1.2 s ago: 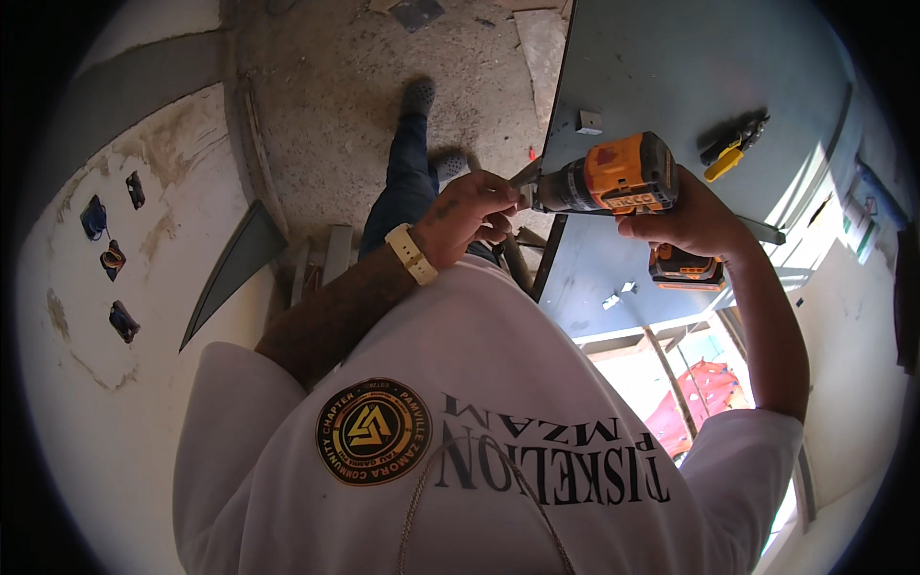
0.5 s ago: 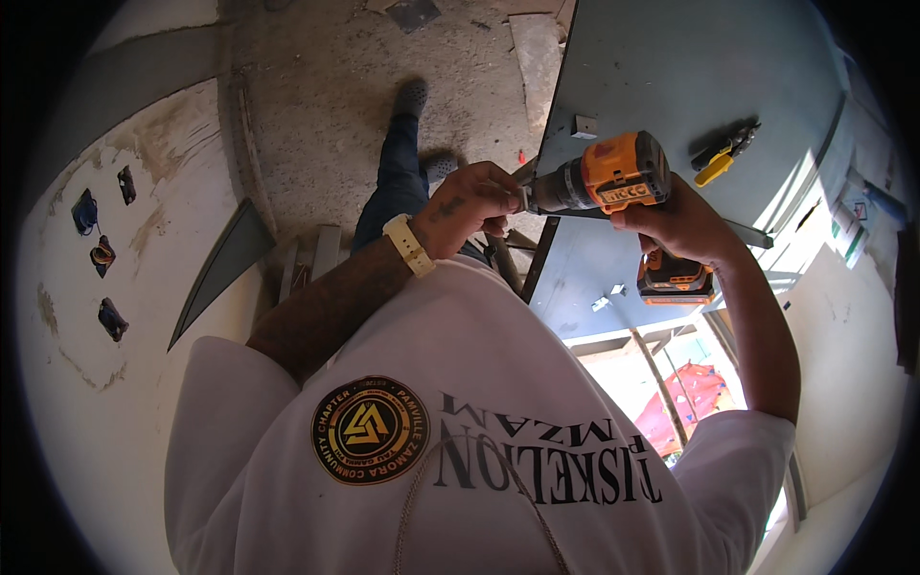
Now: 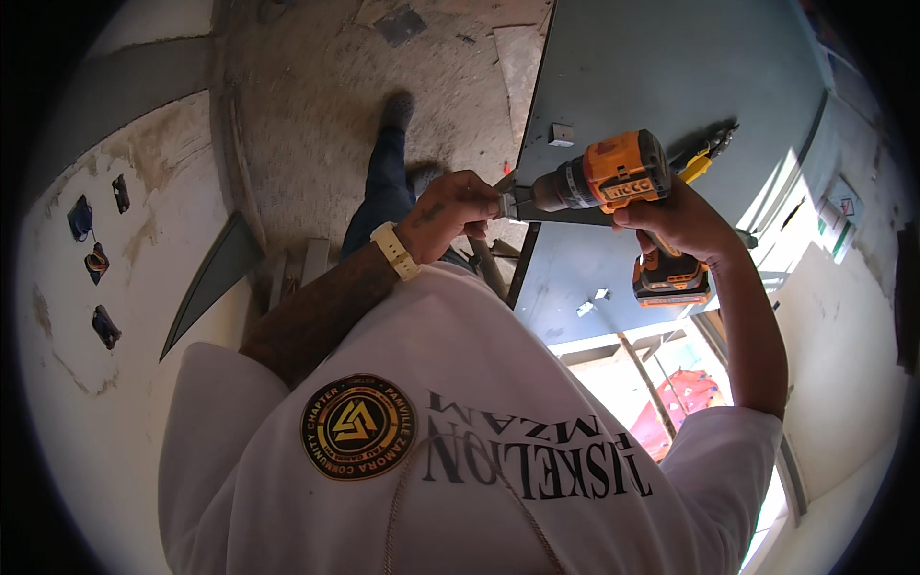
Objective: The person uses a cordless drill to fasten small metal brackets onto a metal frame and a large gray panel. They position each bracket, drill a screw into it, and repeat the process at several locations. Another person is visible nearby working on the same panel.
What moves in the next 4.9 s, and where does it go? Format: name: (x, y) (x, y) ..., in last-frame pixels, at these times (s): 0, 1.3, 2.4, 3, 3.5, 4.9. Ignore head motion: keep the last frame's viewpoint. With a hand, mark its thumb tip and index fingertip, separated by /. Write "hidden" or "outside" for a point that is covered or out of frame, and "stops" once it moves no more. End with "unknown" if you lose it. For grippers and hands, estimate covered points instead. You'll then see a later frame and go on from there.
orange and black cordless drill: (625, 178) (579, 371) (547, 426) (637, 355) (652, 349) (656, 314)
small silver metal bracket: (601, 295) (601, 295) (601, 295) (596, 275) (525, 253) (542, 205)
left hand: (496, 207)/(496, 202) (553, 173)/(572, 153) outside (597, 274)/(602, 267) (524, 248)/(524, 245) (539, 206)/(527, 197)
right hand: (616, 217)/(618, 199) (561, 384)/(567, 364) (536, 422)/(539, 415) (629, 357)/(628, 346) (641, 354)/(643, 339) (644, 328)/(649, 314)

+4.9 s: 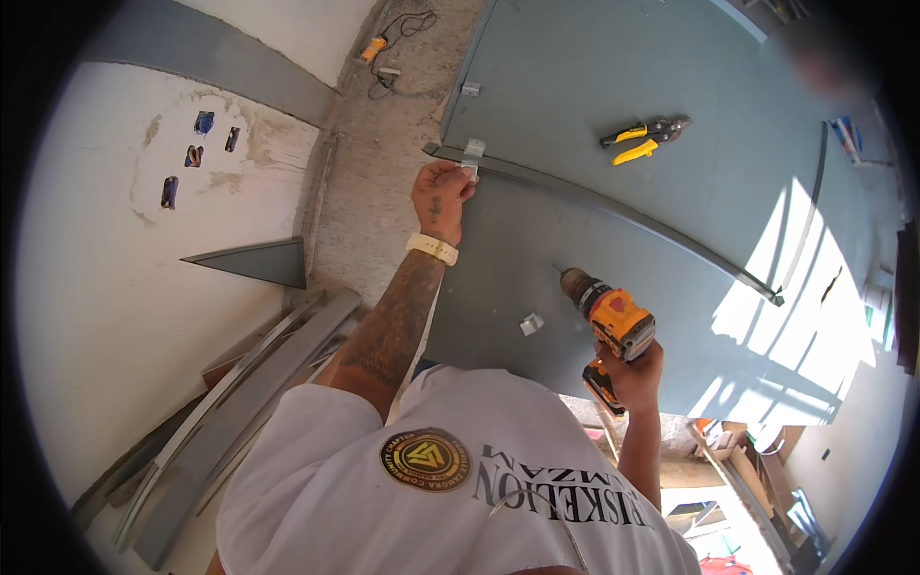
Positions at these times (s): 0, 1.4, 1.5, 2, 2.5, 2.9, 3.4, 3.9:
orange and black cordless drill: (618, 325) (556, 132) (556, 134) (557, 131) (597, 191) (632, 325) (608, 333) (609, 340)
small silver metal bracket: (470, 171) (478, 176) (479, 175) (471, 169) (470, 170) (496, 231) (494, 224) (491, 219)
left hand: (466, 171)/(458, 164) (474, 178)/(473, 181) (478, 178)/(476, 180) (470, 172)/(470, 172) (463, 168)/(463, 173) (496, 232)/(488, 229) (493, 225)/(485, 222) (491, 222)/(481, 212)
right hand: (602, 345)/(609, 328) (546, 160)/(554, 157) (549, 162)/(558, 159) (544, 160)/(559, 156) (588, 227)/(597, 195) (637, 349)/(648, 311) (611, 353)/(622, 325) (630, 360)/(642, 329)

